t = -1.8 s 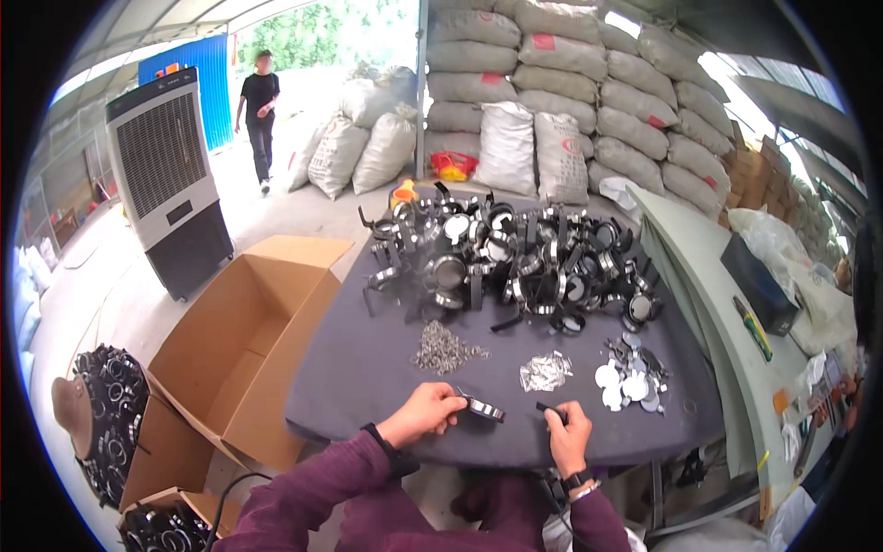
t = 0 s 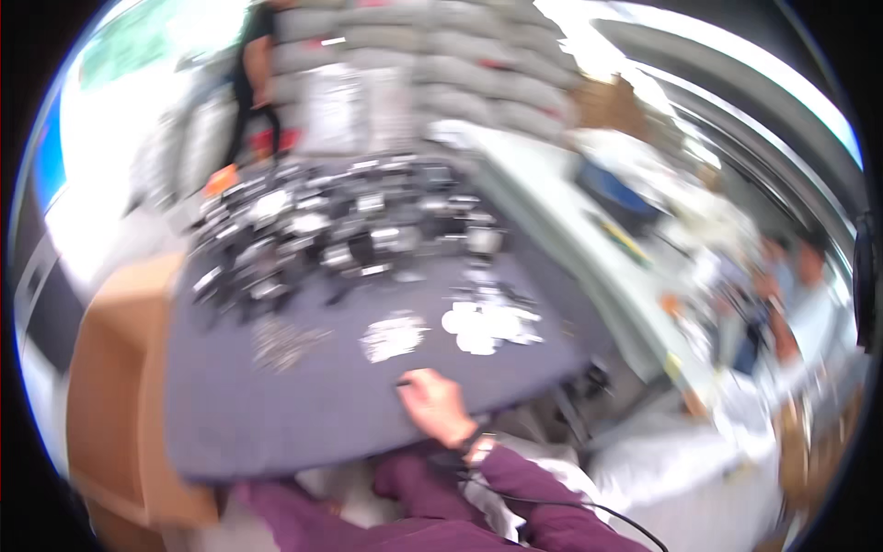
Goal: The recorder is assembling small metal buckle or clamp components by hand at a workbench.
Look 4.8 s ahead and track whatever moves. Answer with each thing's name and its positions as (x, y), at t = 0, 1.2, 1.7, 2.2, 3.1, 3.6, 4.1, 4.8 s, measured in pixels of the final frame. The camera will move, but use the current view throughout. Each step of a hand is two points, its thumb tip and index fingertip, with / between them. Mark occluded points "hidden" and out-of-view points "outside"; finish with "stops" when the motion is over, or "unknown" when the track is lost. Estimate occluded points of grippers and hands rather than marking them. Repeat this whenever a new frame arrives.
black lid ring with steel band and handle: hidden hidden (304, 386) (346, 380) (343, 380) (342, 376) (349, 374) (331, 380)
small flat dark metal block: (404, 384) hidden hidden hidden hidden hidden (439, 385) (439, 385)
right hand: (406, 389)/(407, 380) (426, 381)/(431, 366) (429, 374)/(437, 355) (430, 379)/(435, 373) (367, 321)/(358, 310) (347, 310)/(350, 310) (477, 316)/(475, 313) (500, 336)/(497, 330)

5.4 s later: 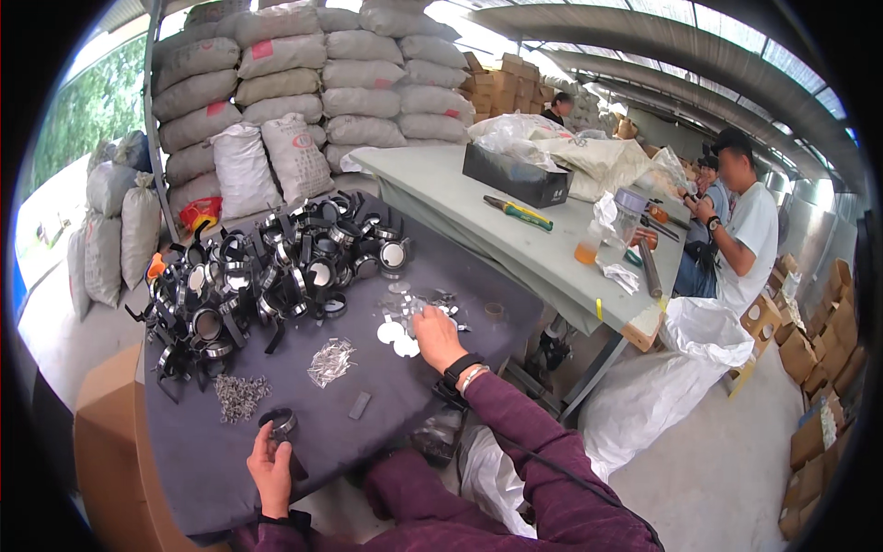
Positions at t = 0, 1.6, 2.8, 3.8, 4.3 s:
left hand: (284, 447)/(272, 425) (305, 441)/(266, 410) (305, 440)/(289, 418) (295, 432)/(288, 421) (295, 431)/(289, 420)
right hand: (421, 329)/(420, 325) (296, 416)/(290, 413) (303, 424)/(295, 423) (302, 429)/(296, 424) (280, 385)/(280, 379)

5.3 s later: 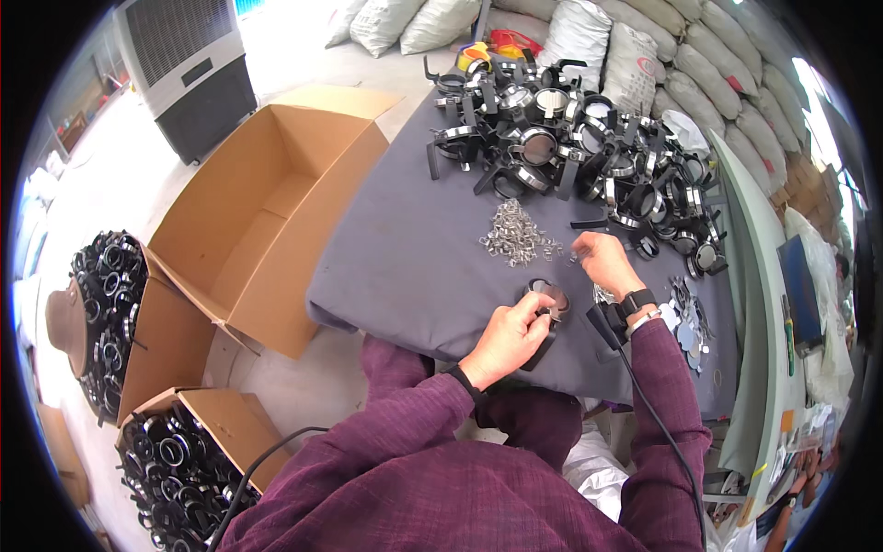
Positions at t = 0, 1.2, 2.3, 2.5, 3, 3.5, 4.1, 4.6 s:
left hand: (545, 316)/(551, 303) (542, 312)/(546, 301) (538, 318)/(541, 304) (540, 316)/(544, 306) (521, 308)/(528, 299) (519, 304)/(526, 297) (538, 311)/(544, 301) (533, 311)/(538, 300)
right hand: (585, 256)/(577, 248) (586, 326)/(590, 328) (549, 320)/(556, 319) (592, 316)/(596, 316) (618, 305)/(615, 304) (625, 309)/(622, 303) (586, 329)/(588, 325) (558, 321)/(562, 321)

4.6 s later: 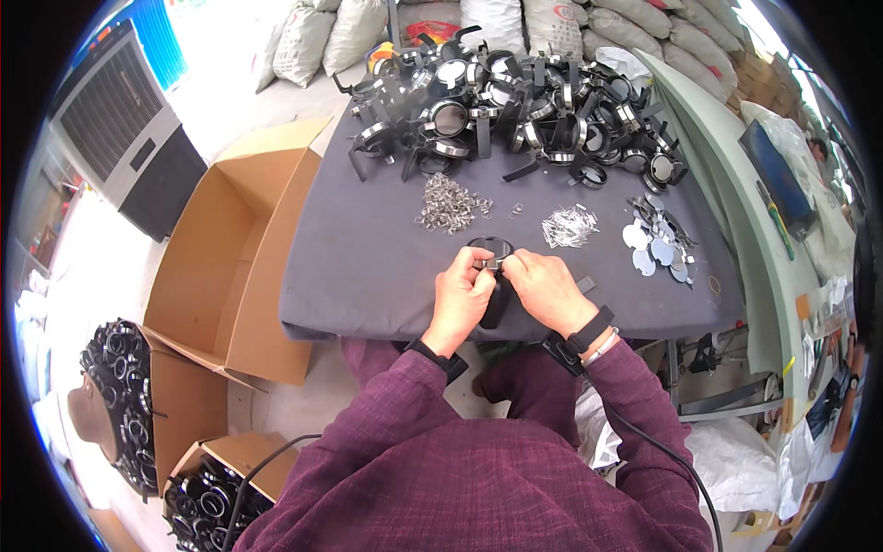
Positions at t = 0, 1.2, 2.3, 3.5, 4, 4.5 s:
small flat dark metal block: (585, 284) (585, 284) (585, 284) (500, 280) (493, 275) (504, 274)
left hand: (486, 272)/(487, 260) (487, 270)/(493, 261) (489, 273)/(497, 262) (478, 273)/(477, 271) (484, 292)/(472, 278) (480, 287)/(466, 277)
right hand: (513, 274)/(516, 272) (508, 267)/(509, 256) (497, 283)/(505, 261) (497, 288)/(499, 277) (493, 285)/(493, 268) (505, 279)/(507, 271)

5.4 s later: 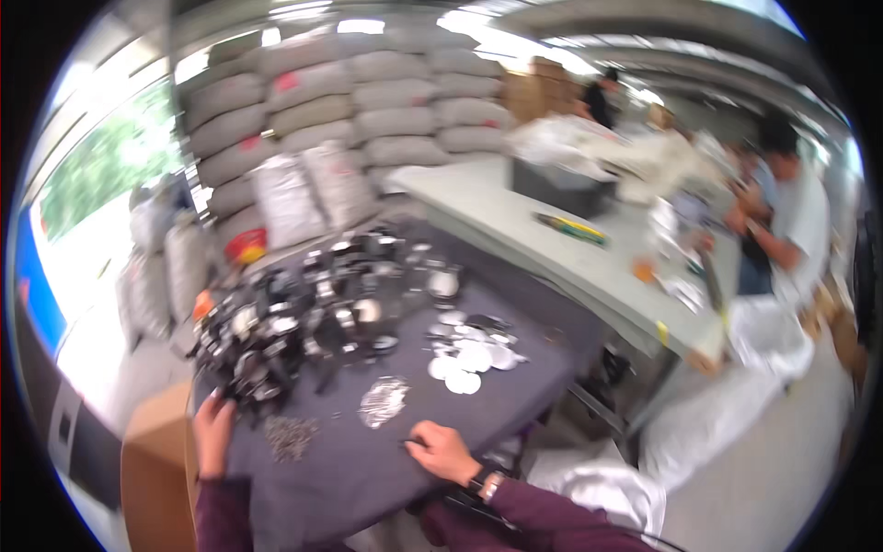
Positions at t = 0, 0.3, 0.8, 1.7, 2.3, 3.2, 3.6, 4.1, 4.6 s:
black lid ring with steel band and handle: hidden hidden hidden hidden hidden (360, 472) (384, 468) (341, 452) (340, 454)
small flat dark metal block: (415, 442) (443, 444) (431, 436) (441, 436) (420, 449) stops
left hand: (233, 403)/(234, 391) (178, 550)/(178, 543) outside/(193, 548) unknown
right hand: (419, 442)/(425, 437) (429, 443)/(430, 429) (424, 443)/(423, 428) (456, 437)/(453, 423) (450, 416)/(447, 401) (374, 465)/(367, 446) (380, 450)/(371, 449) (367, 401)/(359, 393) (363, 399)/(360, 397)

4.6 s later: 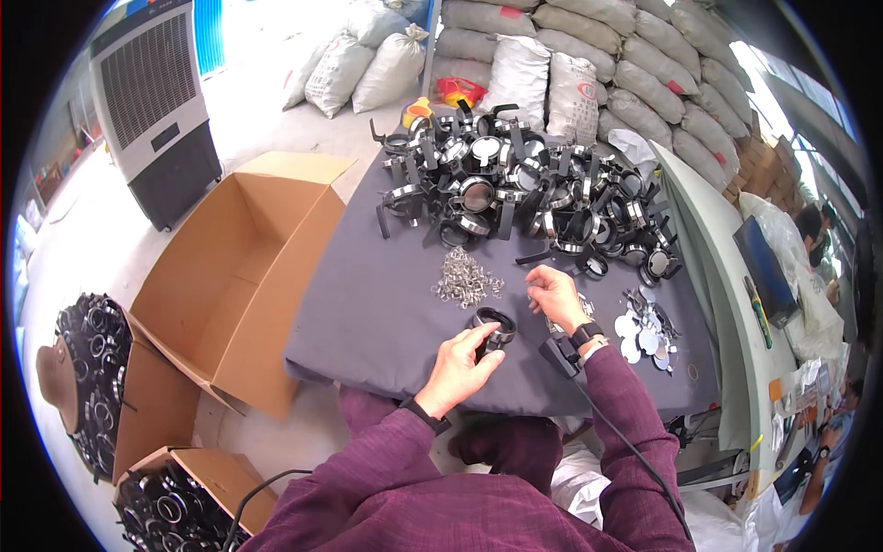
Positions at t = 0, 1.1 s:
right hand: (529, 290)/(529, 286) (627, 310)/(628, 307)

